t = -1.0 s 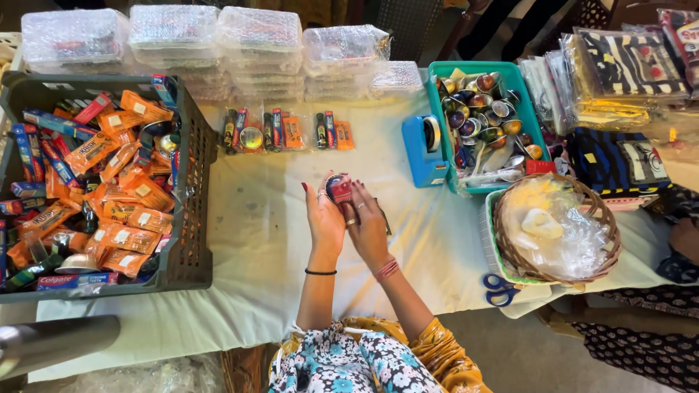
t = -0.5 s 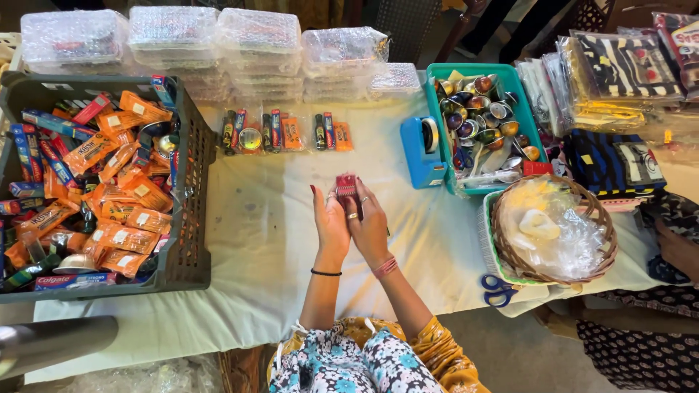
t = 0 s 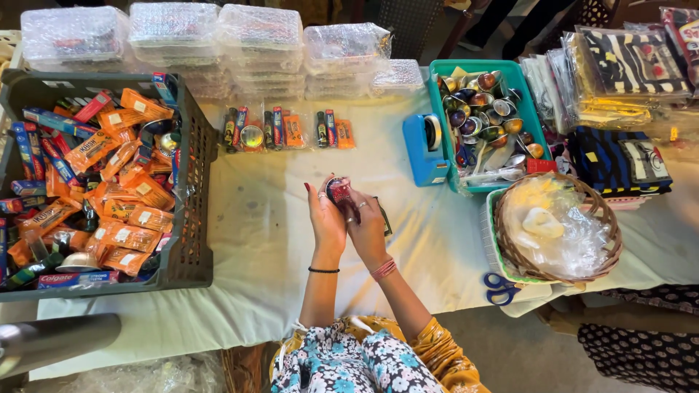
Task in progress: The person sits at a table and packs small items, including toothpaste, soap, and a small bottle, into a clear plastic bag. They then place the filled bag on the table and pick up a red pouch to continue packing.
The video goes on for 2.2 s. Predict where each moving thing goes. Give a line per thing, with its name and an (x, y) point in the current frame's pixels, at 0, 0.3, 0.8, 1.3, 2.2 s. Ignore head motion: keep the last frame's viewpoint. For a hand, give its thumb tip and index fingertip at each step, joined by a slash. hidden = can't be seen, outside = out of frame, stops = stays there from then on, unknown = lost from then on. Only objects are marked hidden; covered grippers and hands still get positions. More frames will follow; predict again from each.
red patterned cloth pouch: (345, 198) (349, 195) (338, 196) stops
right hand: (349, 208)/(350, 189) (353, 197)/(354, 183) (336, 213)/(335, 194) (333, 235)/(316, 222) (332, 220)/(327, 205)

